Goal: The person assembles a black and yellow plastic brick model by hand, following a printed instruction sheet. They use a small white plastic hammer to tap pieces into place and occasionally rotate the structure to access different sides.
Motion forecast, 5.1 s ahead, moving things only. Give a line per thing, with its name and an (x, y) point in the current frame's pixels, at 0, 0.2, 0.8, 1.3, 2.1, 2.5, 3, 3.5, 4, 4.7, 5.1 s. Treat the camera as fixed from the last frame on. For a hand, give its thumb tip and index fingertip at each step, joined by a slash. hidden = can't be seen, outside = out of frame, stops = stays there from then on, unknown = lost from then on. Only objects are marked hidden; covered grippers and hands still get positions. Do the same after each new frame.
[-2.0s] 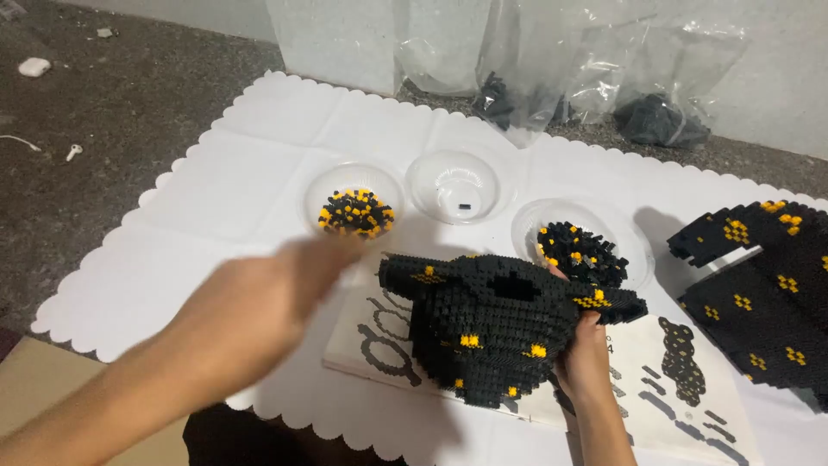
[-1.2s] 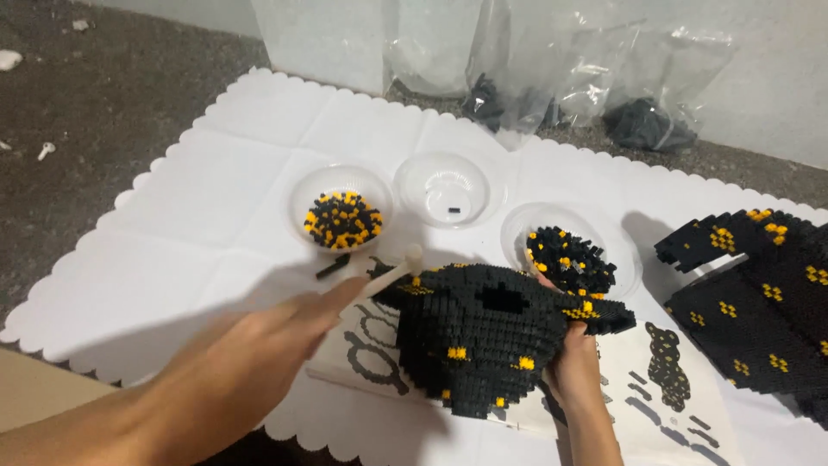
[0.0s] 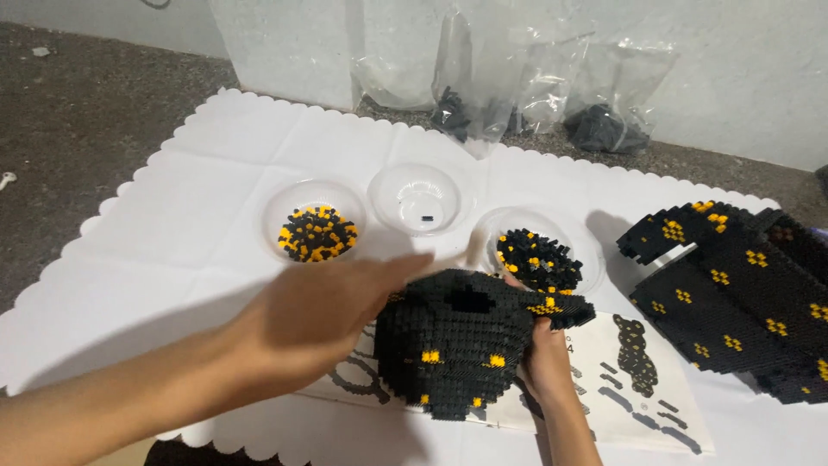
black and yellow brick bear head: (453, 339) (454, 340) (454, 342) (449, 337) (460, 319) (453, 317) (442, 316) (438, 317) (434, 315) (419, 267) (415, 256)
small white plastic hammer: (442, 264) (448, 261) (303, 297) hidden hidden hidden hidden (314, 339) stops
left hand: (379, 296)/(424, 261) (371, 307)/(427, 265) (271, 340)/(307, 309) (381, 305)/(382, 269) (445, 331)/(444, 299) (449, 329)/(439, 261) (443, 327)/(434, 236) (434, 297)/(422, 275) (427, 291)/(404, 285) (392, 224)/(392, 205) (380, 210)/(379, 198)
right hand: (544, 318)/(505, 281) (545, 314)/(507, 280) (539, 327)/(536, 277) (543, 314)/(546, 284) (612, 287)/(590, 265) (618, 278)/(594, 261) (626, 276)/(602, 262) (656, 273)/(632, 262) (651, 272)/(628, 265) (642, 271)/(621, 266) (637, 270)/(616, 267)

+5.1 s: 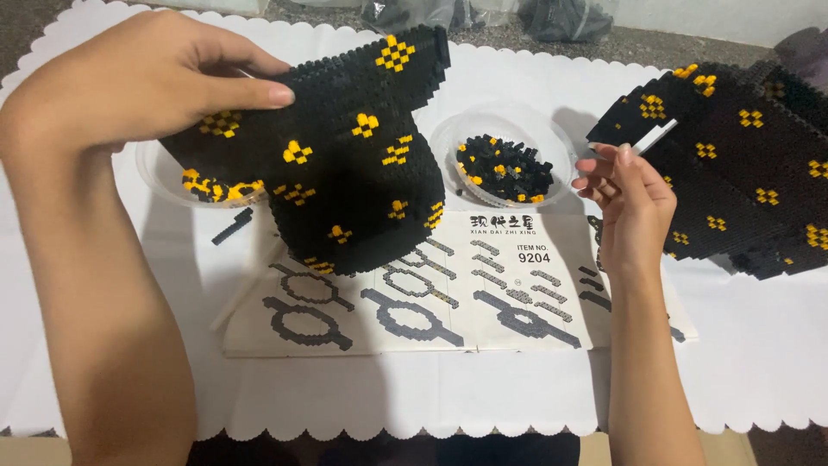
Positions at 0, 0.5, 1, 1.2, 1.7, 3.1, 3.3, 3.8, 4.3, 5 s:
black and yellow brick bear head: (347, 162) (364, 203) (366, 222) (376, 229) (389, 227) (367, 220) stops
black brick strip: (233, 227) (233, 227) hidden hidden hidden (173, 239) (140, 266) (462, 341) (474, 357) (444, 390)
left hand: (282, 95)/(284, 85) (343, 154)/(339, 128) (379, 197)/(395, 171) (387, 208)/(387, 156) (353, 240)/(421, 137) (162, 258)/(166, 229) (111, 285)/(134, 256) (425, 359)/(430, 325) (461, 381)/(463, 351) (438, 411)/(448, 391)
right hand: (623, 149)/(596, 152) (613, 151)/(588, 154) (606, 150)/(582, 155) (604, 150)/(581, 156) (598, 155)/(577, 157) (539, 182)/(534, 181) (552, 172)/(547, 171) (510, 341)/(509, 292) (492, 381)/(502, 345) (451, 400)/(452, 380)

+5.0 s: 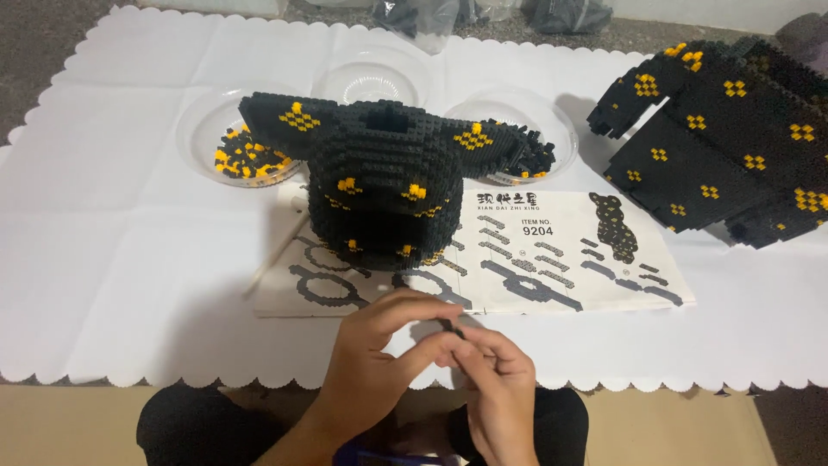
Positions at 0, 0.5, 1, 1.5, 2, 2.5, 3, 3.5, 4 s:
black brick strip: (454, 330) (485, 306) (482, 311) (482, 318) (476, 318) (428, 304) (425, 302) (464, 292) (523, 278)
left hand: (449, 334)/(457, 314) (449, 311)/(473, 288) (455, 314)/(465, 279) (450, 320)/(464, 284) (442, 326)/(454, 292) (401, 312)/(410, 281) (409, 314)/(397, 277) (338, 183)/(358, 147) (378, 107)/(409, 118)
right hand: (461, 347)/(462, 330) (490, 326)/(488, 290) (497, 328)/(496, 301) (487, 341)/(495, 304) (470, 326)/(496, 276) (460, 309)/(474, 263) (451, 319)/(464, 275) (470, 286)/(469, 272) (539, 252)/(535, 271)

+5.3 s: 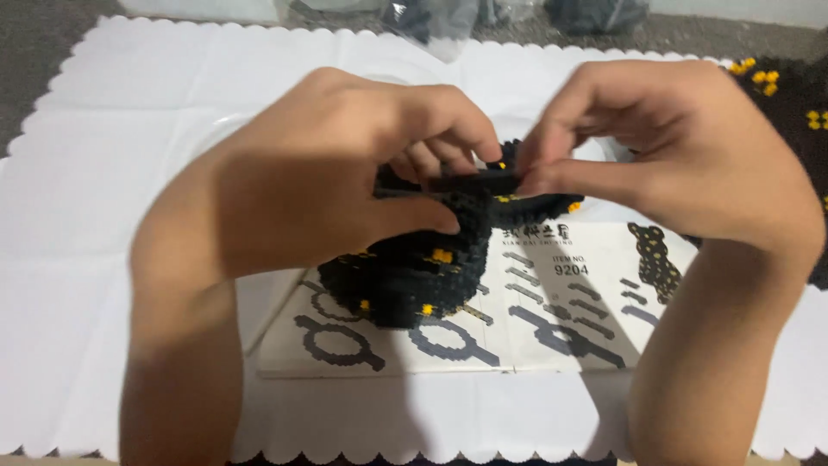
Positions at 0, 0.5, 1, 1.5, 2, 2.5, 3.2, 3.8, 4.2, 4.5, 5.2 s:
black and yellow brick bear head: (411, 252) (384, 252) (387, 247) (387, 247) (387, 247) (387, 247) (387, 247) (378, 245) (372, 242) stops
black brick strip: (476, 184) (512, 162) (539, 205) (503, 196) (480, 165) (346, 163) (371, 176) (401, 177) (391, 174) (387, 172) hidden
left hand: (440, 223)/(489, 166) (455, 207)/(476, 170) (460, 238)/(512, 248) (568, 189)/(565, 212) (504, 164)/(550, 197) (360, 174)/(400, 170) (387, 184)/(411, 189) (360, 173)/(411, 180) (342, 170)/(374, 178) (335, 172)/(358, 185) (338, 148)/(367, 161)
right hand: (523, 183)/(549, 173) (561, 175)/(594, 151) (576, 184)/(603, 130) (642, 246)/(539, 123) (554, 191)/(545, 63) (474, 209)/(438, 116) (558, 173)/(521, 95) (441, 197)/(416, 146) (449, 179)/(416, 146) (450, 182)/(424, 155) (459, 172)/(436, 136)

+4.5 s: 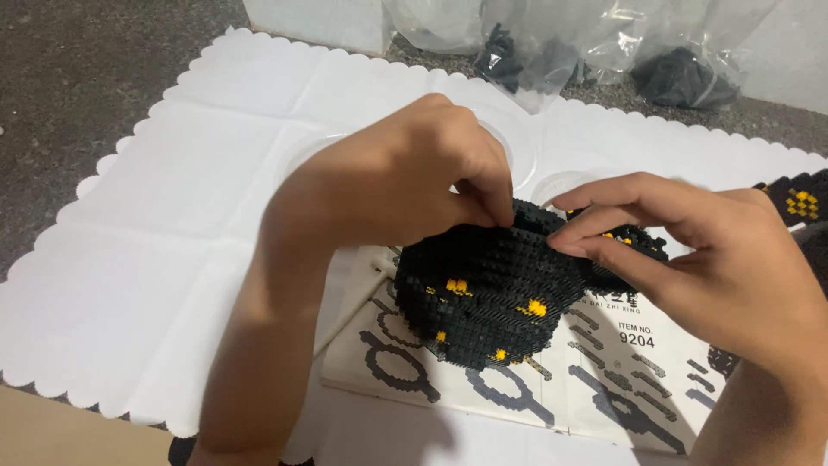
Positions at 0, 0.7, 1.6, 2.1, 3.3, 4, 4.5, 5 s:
black and yellow brick bear head: (489, 285) (491, 285) (499, 292) (498, 296) (461, 283) stops
small white plastic hammer: (353, 311) (353, 311) (353, 311) (353, 311) (353, 311) (393, 209) (431, 210) (429, 212)
left hand: (481, 216)/(502, 232) (492, 196)/(516, 213) (520, 212)/(545, 216) (529, 216)/(548, 219) (421, 220)/(396, 235) (301, 319)/(342, 247) (342, 282)/(398, 206) (336, 273)/(405, 202)
right hand: (584, 243)/(564, 214) (597, 236)/(579, 199) (582, 267)/(559, 205) (573, 267)/(563, 201) (511, 257)/(500, 186) (518, 250)/(504, 182) stops

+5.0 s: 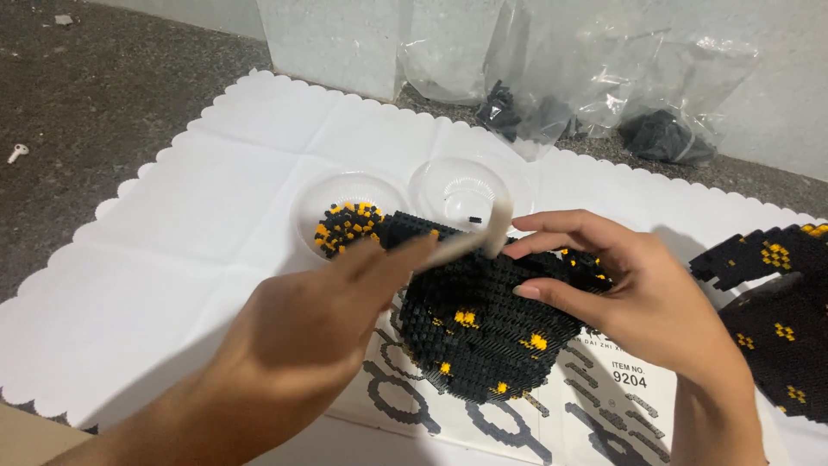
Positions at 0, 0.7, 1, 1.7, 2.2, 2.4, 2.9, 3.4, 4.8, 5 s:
black and yellow brick bear head: (479, 315) (481, 316) (481, 317) (483, 316) (482, 317) (482, 317) (482, 317) (481, 315) (515, 340) (530, 351)
small white plastic hammer: (448, 250) (475, 240) (475, 250) (469, 258) (464, 264) (464, 256) (456, 249) (357, 197) (281, 324) (281, 324)
left hand: (361, 302)/(426, 240) (402, 292)/(452, 235) (373, 308)/(448, 239) (366, 319)/(442, 245) (352, 330)/(435, 255) (363, 316)/(441, 240) (378, 294)/(435, 234) (284, 261)/(331, 207) (483, 458)/(517, 423) outside/(578, 432)
right hand: (526, 290)/(516, 227) (516, 308)/(531, 214) (508, 303)/(528, 204) (509, 304)/(513, 219) (506, 304)/(508, 220) (508, 304)/(512, 221) (508, 306)/(511, 223) (512, 306)/(510, 216) (577, 333)/(541, 246) (592, 332)/(555, 240)

